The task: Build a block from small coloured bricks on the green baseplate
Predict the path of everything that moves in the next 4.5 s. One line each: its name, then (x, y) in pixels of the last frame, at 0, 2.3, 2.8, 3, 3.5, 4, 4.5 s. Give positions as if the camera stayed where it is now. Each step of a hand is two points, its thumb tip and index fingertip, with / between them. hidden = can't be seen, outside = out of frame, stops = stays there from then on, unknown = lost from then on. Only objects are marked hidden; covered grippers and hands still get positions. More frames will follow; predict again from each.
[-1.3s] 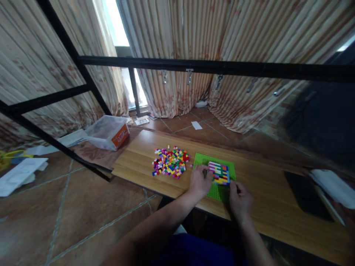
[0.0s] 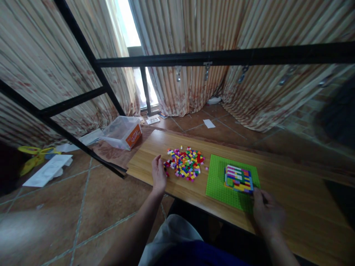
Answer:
dark brick: hidden hidden hidden hidden hidden (178, 161) (194, 165)
right hand: (255, 190)/(251, 193) (258, 184)/(248, 188) stops

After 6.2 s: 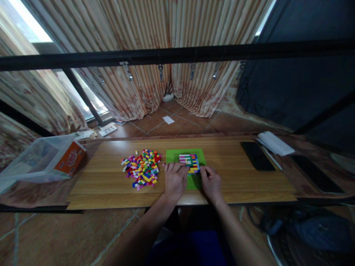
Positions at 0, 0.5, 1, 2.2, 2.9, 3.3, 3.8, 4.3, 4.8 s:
left hand: (187, 170)/(190, 170) (187, 175)/(191, 171) (176, 188)/(181, 179) (139, 188)/(140, 187) (181, 171)/(184, 171) (186, 169)/(188, 169) stops

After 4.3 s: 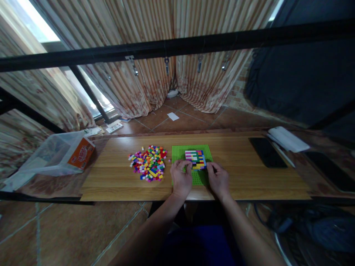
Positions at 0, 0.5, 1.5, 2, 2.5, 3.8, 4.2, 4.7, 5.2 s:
white brick: hidden hidden hidden hidden hidden hidden (131, 158) (159, 182) (159, 194)
small orange brick: hidden hidden hidden hidden hidden hidden hidden (165, 181) (164, 195)
small pink-purple brick: hidden hidden hidden hidden hidden hidden hidden (162, 182) (163, 199)
left hand: (190, 164)/(192, 164) (191, 164)/(193, 165) (192, 165)/(193, 165) (191, 165)/(193, 166) (192, 171)/(194, 168) (129, 162)/(132, 157) (133, 160)/(133, 158) (160, 187)/(159, 182) (164, 196)/(166, 200)
right hand: (208, 164)/(204, 167) (209, 164)/(204, 167) (208, 164)/(204, 167) (208, 164)/(205, 167) (208, 164)/(205, 167) (208, 166)/(207, 168) (207, 165)/(206, 169) (172, 180)/(171, 174) (161, 194)/(162, 196)

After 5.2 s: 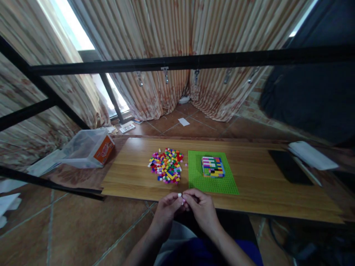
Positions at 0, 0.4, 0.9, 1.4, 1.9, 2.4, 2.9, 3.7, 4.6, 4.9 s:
white brick: (180, 195) (173, 191) (174, 189) (175, 194) (180, 191) (213, 182) (211, 173) stops
small pink-purple brick: (184, 201) (177, 194) (177, 194) (178, 176) hidden hidden hidden hidden hidden hidden
left hand: (186, 198)/(186, 202) (179, 194)/(178, 195) (180, 193)/(178, 192) (177, 194)/(175, 189) (185, 192)/(182, 191) (206, 190)/(203, 181) (207, 186)/(210, 171) (205, 186)/(210, 172) (139, 168)/(133, 160) (139, 157)/(136, 150)
right hand: (182, 195)/(182, 198) (184, 176)/(181, 178) (176, 187)/(175, 190) (177, 175)/(175, 176) (183, 191)/(180, 190) (218, 183)/(213, 183) (215, 173)/(210, 173) (219, 182)/(213, 173) (217, 196)/(213, 186) (194, 196)/(189, 190)

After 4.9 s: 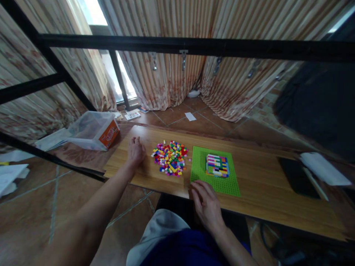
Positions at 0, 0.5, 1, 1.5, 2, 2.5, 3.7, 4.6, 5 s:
blue brick: hidden hidden hidden hidden (180, 163) (182, 163) (180, 160) (226, 175) (222, 171)
left hand: (142, 145)/(140, 138) (143, 145)/(144, 144) (144, 145)/(144, 144) (144, 145)/(144, 143) (143, 145)/(144, 144) (143, 145)/(144, 143) stops
right hand: (194, 191)/(190, 185) (174, 175)/(172, 171) (178, 169)/(173, 167) (162, 171)/(158, 170) (179, 163)/(180, 158) (181, 164)/(180, 164) (180, 162)/(177, 160) (230, 174)/(228, 175) (225, 168)/(223, 172)

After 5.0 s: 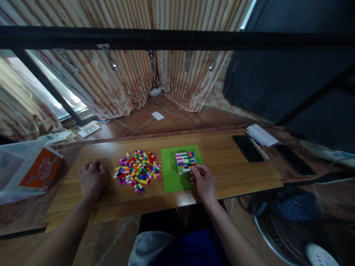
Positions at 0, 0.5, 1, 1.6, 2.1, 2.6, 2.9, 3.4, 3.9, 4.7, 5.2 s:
small pale yellow brick: hidden hidden hidden hidden hidden hidden hidden hidden (139, 176) (199, 168) (197, 167)
right hand: (193, 165)/(193, 168) (194, 165)/(196, 166) (193, 166)/(196, 164) (202, 170)/(200, 170) (152, 196)/(149, 196) (144, 184)/(142, 184) (150, 178)/(147, 178) (135, 175)/(130, 178) (141, 178)/(135, 178) (200, 167)/(199, 169) (198, 167)/(197, 164)

